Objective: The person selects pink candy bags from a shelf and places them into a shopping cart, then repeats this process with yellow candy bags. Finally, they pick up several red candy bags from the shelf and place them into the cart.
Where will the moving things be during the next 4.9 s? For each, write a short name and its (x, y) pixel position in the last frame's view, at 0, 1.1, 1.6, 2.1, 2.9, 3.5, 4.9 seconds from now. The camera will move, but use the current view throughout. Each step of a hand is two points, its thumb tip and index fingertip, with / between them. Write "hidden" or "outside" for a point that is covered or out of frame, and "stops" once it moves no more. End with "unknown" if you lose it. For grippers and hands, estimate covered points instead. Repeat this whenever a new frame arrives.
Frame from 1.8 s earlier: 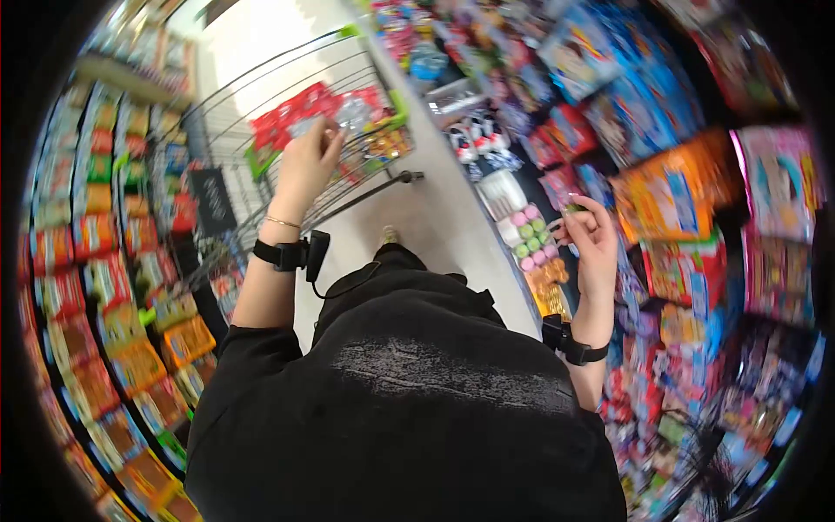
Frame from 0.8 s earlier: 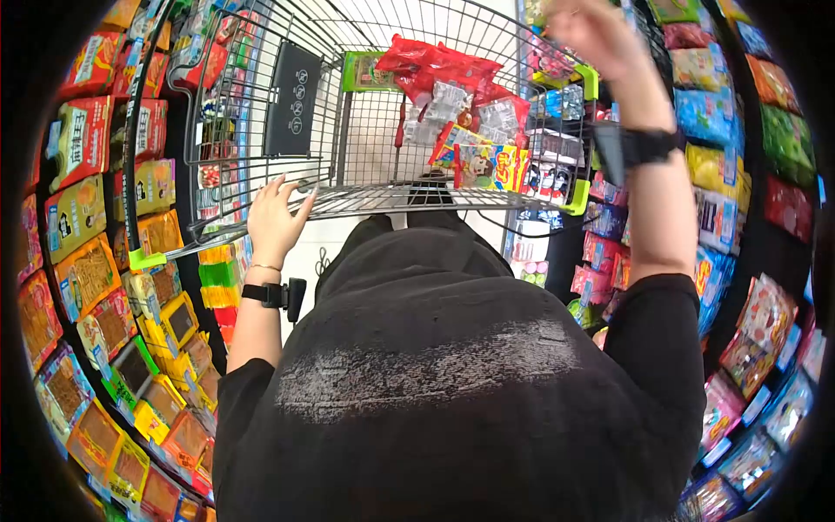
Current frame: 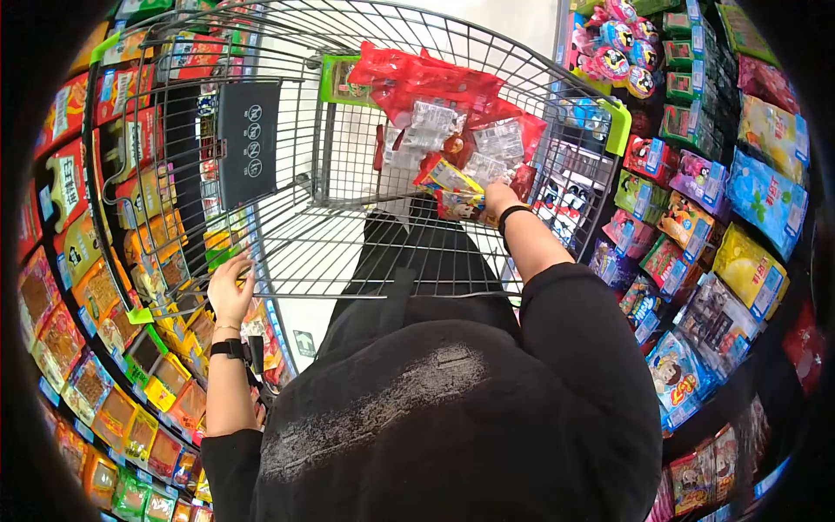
yellow lollipop candy bag: (459, 198) (372, 401) (415, 406) (464, 468) (482, 488) (541, 477) (673, 499)
yellow lollipop candy bag: hidden hidden hidden hidden (439, 490) (485, 461) (628, 318)
left hand: (250, 273)/(248, 264) (304, 420)/(364, 404) (402, 407)/(409, 399) (422, 446)/(436, 436) (436, 495)/(448, 484) (488, 464)/(505, 453) (632, 312)/(639, 298)
right hand: (492, 211)/(490, 200) (375, 447)/(376, 424) (410, 441)/(433, 419) (457, 513)/(457, 496) (455, 497)/(466, 490) (542, 499)/(552, 489) outside

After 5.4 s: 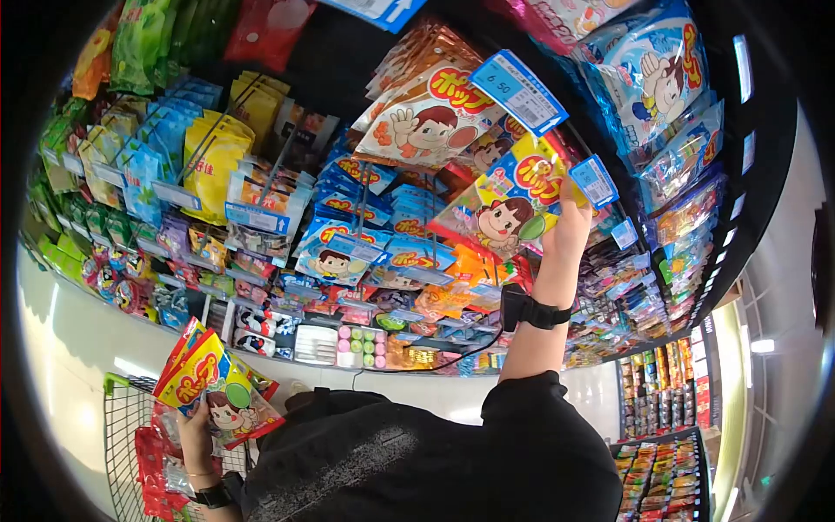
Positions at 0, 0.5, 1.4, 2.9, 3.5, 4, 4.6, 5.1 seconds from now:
yellow lollipop candy bag: (509, 202) (510, 194) (515, 195) (510, 148) (510, 148) (510, 148) (510, 148) hidden
yellow lollipop candy bag: (219, 394) (222, 388) (228, 383) (371, 382) (501, 224) (526, 197) (533, 193) (518, 173)
yellow lollipop candy bag: hidden hidden hidden hidden (262, 380) (245, 382) (246, 371) (208, 390)
left hand: (202, 402)/(196, 386) (203, 399)/(200, 387) (209, 392)/(203, 380) (352, 365)/(350, 348) (218, 366)/(227, 356) (203, 371)/(211, 367) (201, 361)/(210, 355) (164, 396)/(161, 380)
right hand: (567, 181)/(571, 172) (573, 183)/(572, 172) (574, 183)/(577, 175) (403, 339)/(406, 327) (558, 199)/(550, 188) (582, 183)/(582, 172) (584, 173)/(586, 166) (575, 171)/(577, 171)

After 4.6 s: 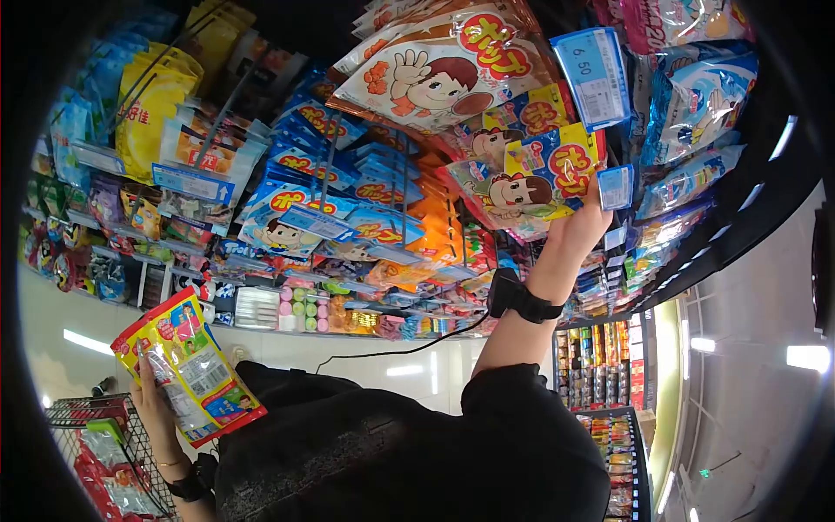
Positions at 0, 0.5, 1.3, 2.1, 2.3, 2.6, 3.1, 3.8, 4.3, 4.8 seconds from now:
yellow lollipop candy bag: (532, 180) (523, 155) (521, 182) (545, 168) (545, 168) (545, 168) (545, 168) hidden hidden hidden
yellow lollipop candy bag: hidden hidden hidden (369, 330) (365, 340) (414, 337) (516, 190) (529, 165) (532, 168) (536, 171)
yellow lollipop candy bag: (190, 368) (154, 398) (163, 429) (292, 362) (330, 408) (351, 354) (242, 352) (202, 388) (227, 364) (317, 375)
left hand: (141, 364)/(149, 352) (112, 417)/(104, 395) (136, 454)/(116, 435) (298, 341)/(299, 341) (370, 340)/(364, 343) (365, 335)/(364, 325) (175, 358)/(189, 341) (143, 421)/(155, 389) (168, 401)/(181, 364) (276, 348)/(266, 336)
right hand: (596, 174)/(596, 165) (588, 169)/(586, 168) (585, 187)/(585, 178) (463, 288)/(447, 278) (459, 302)/(443, 288) (491, 313)/(487, 295) (582, 184)/(586, 172) (586, 173)/(591, 166) (588, 173)/(596, 167) (591, 173)/(599, 170)

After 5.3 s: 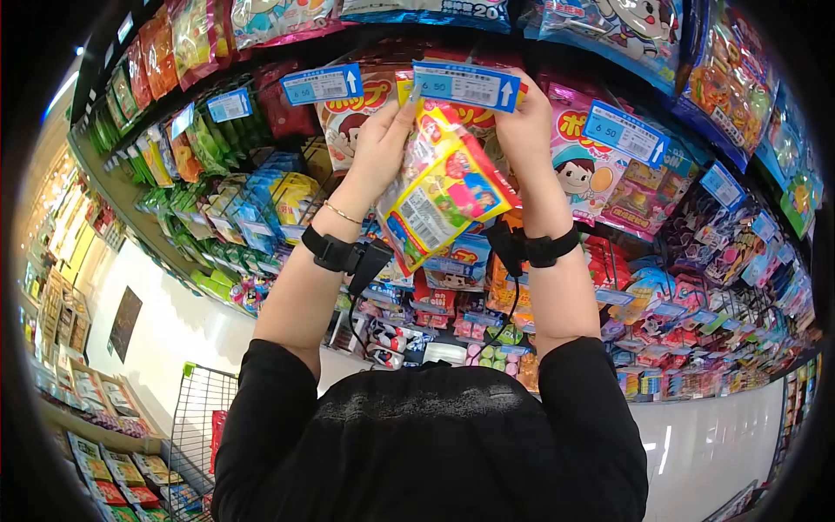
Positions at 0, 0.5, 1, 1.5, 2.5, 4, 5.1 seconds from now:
yellow lollipop candy bag: (441, 187) (440, 173) (431, 201) (287, 303) (179, 391) (460, 189) (460, 146)
left hand: (409, 107)/(420, 116) (408, 100)/(425, 105) (384, 143)/(382, 137) (287, 236)/(296, 232) (172, 415)/(172, 395) (427, 127)/(434, 134) (426, 86)/(438, 90)
right hand: (486, 90)/(486, 77) (497, 88)/(495, 91) (506, 173)/(538, 138) (357, 313)/(349, 310) (219, 422)/(187, 398) (500, 170)/(501, 157) (506, 108)/(506, 95)

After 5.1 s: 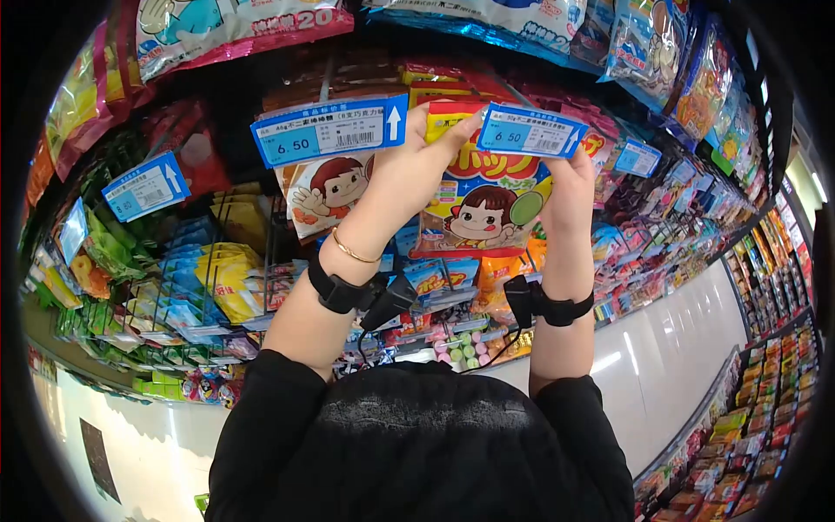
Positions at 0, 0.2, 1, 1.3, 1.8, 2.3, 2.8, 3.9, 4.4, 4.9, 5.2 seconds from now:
yellow lollipop candy bag: (483, 183) (485, 186) (481, 178) (505, 165) (531, 165) (480, 167) (465, 158) stops
left hand: (475, 125)/(459, 120) (471, 128)/(445, 114) (472, 127)/(448, 116) (482, 141)/(467, 107) (455, 132)/(461, 119) (447, 158)/(428, 119) (347, 402)/(342, 393) outside outside outside outside
right hand: (545, 143)/(540, 127) (541, 138)/(534, 124) (531, 137)/(526, 128) (536, 129)/(532, 119) (533, 138)/(535, 131) (505, 163)/(538, 137) (485, 356)/(468, 341) outside unknown

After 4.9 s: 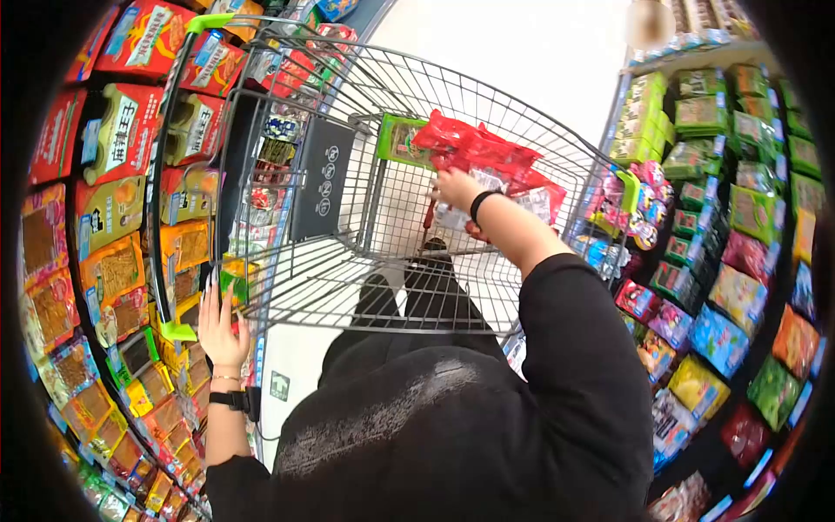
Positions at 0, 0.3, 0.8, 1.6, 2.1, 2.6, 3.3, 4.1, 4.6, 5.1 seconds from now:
red and clear candy bags: (470, 196) (475, 195) (475, 199) (398, 391) (409, 414) (495, 474) (506, 490) outside outside outside
left hand: (238, 317)/(228, 285) (236, 312)/(232, 280) (241, 316)/(235, 286) (292, 425)/(388, 417) (355, 403)/(393, 405) (495, 505)/(503, 497) (484, 521)/(509, 512) (459, 521)/(467, 511) outside outside
right hand: (446, 197)/(429, 194) (439, 212)/(434, 202) (481, 196)/(481, 197) (389, 462)/(382, 461) (407, 510)/(413, 521) (491, 511)/(505, 492) outside/(510, 508) outside outside outside

